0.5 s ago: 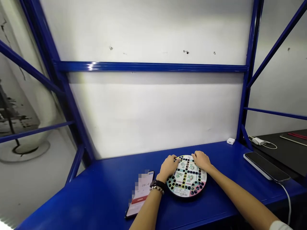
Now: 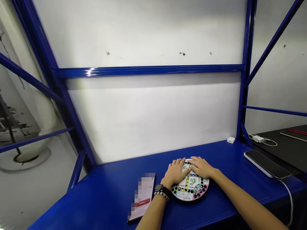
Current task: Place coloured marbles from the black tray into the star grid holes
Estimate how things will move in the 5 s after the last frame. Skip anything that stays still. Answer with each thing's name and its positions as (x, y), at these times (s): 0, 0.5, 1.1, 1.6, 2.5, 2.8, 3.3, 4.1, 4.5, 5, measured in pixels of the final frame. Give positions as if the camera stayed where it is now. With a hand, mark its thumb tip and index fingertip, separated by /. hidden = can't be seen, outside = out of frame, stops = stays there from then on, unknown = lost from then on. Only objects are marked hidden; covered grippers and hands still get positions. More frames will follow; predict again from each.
round game lid (black tray with printed top): (189, 181) (190, 181) (189, 181) (223, 138) (223, 162) stops
left hand: (190, 168)/(187, 159) (184, 165)/(180, 163) (180, 157)/(177, 158) (176, 159)/(176, 160) (178, 160)/(178, 161) (179, 159)/(179, 160) stops
right hand: (191, 167)/(188, 161) (190, 170)/(189, 162) (192, 158)/(193, 158) (229, 141)/(230, 142) (196, 164)/(198, 167) (196, 163)/(201, 169) (202, 153)/(206, 165) (197, 166)/(201, 171) (197, 165)/(202, 173) (205, 151)/(209, 162)

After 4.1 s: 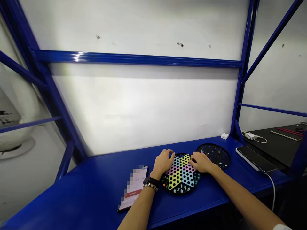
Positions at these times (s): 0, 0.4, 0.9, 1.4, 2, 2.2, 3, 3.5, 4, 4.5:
right hand: (189, 160)/(193, 165) (190, 159)/(194, 166) (198, 146)/(202, 156) (194, 159)/(198, 164) (191, 175)/(195, 177) (192, 173)/(195, 177) (194, 170)/(196, 177) (206, 158)/(207, 158) (195, 175)/(196, 176) (192, 175)/(195, 180)

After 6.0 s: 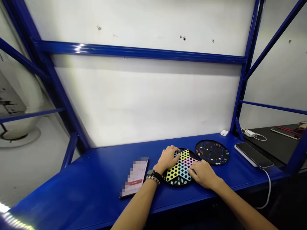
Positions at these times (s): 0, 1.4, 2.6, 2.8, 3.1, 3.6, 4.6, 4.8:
left hand: (179, 153)/(180, 153) (178, 152)/(180, 152) (177, 152)/(177, 150) (174, 151)/(175, 148) (173, 150)/(175, 149) (175, 150)/(177, 151) (177, 151)/(178, 152) (174, 150)/(177, 149)
right hand: (188, 169)/(193, 175) (191, 169)/(192, 174) (202, 151)/(203, 152) (182, 151)/(182, 150) (178, 150)/(178, 150) (178, 148)/(181, 153) (197, 140)/(199, 144) (194, 138)/(194, 143)

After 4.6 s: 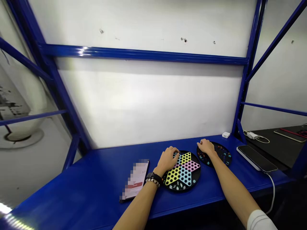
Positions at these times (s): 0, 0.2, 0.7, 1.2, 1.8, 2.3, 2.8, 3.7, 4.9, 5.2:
right hand: (198, 142)/(200, 146) (195, 140)/(195, 144) (179, 152)/(179, 154) (180, 152)/(181, 155) (180, 153)/(182, 156) (179, 152)/(181, 155) (180, 153)/(180, 156) (177, 152)/(179, 155) (178, 153)/(177, 155) (179, 152)/(180, 155)

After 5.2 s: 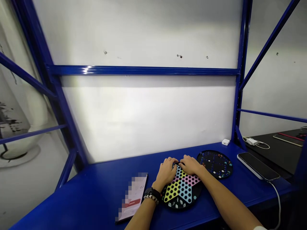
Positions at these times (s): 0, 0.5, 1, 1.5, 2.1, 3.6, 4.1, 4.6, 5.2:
left hand: (174, 165)/(178, 163) (175, 165)/(178, 164) (175, 165)/(179, 164) (176, 165)/(179, 164) (168, 161)/(172, 161) (173, 164)/(172, 167) (173, 164)/(172, 173) (171, 160)/(168, 173) (180, 154)/(179, 163)
right hand: (179, 163)/(181, 166) (177, 162)/(181, 167) (178, 162)/(182, 167) (180, 159)/(185, 167) (204, 143)/(203, 151) (202, 143)/(201, 150) (201, 144)/(201, 150) (197, 143)/(196, 151) (176, 152)/(176, 163)

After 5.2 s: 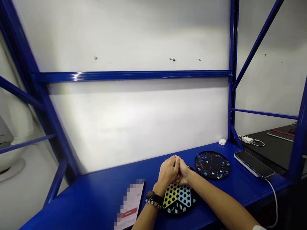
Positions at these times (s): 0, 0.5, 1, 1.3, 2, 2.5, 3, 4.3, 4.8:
handful of yellow marbles: hidden (185, 158) (185, 160) (183, 164) hidden hidden hidden (203, 158) (203, 158)
handful of green marbles: hidden (161, 195) (161, 195) (161, 195) hidden hidden hidden hidden (193, 166)
left hand: (177, 158)/(177, 166) (168, 169)/(170, 171) (162, 179)/(165, 179) (171, 162)/(170, 164) (161, 181)/(162, 186) (160, 194)/(161, 192) (160, 197)/(165, 196) (174, 169)/(175, 173) (162, 189)/(161, 193)
right hand: (174, 155)/(174, 167) (183, 152)/(185, 157) (183, 153)/(183, 158) (179, 155)/(179, 162) (198, 153)/(199, 156) (197, 153)/(200, 153) (197, 153)/(200, 154) (173, 159)/(168, 174) (191, 154)/(190, 160)

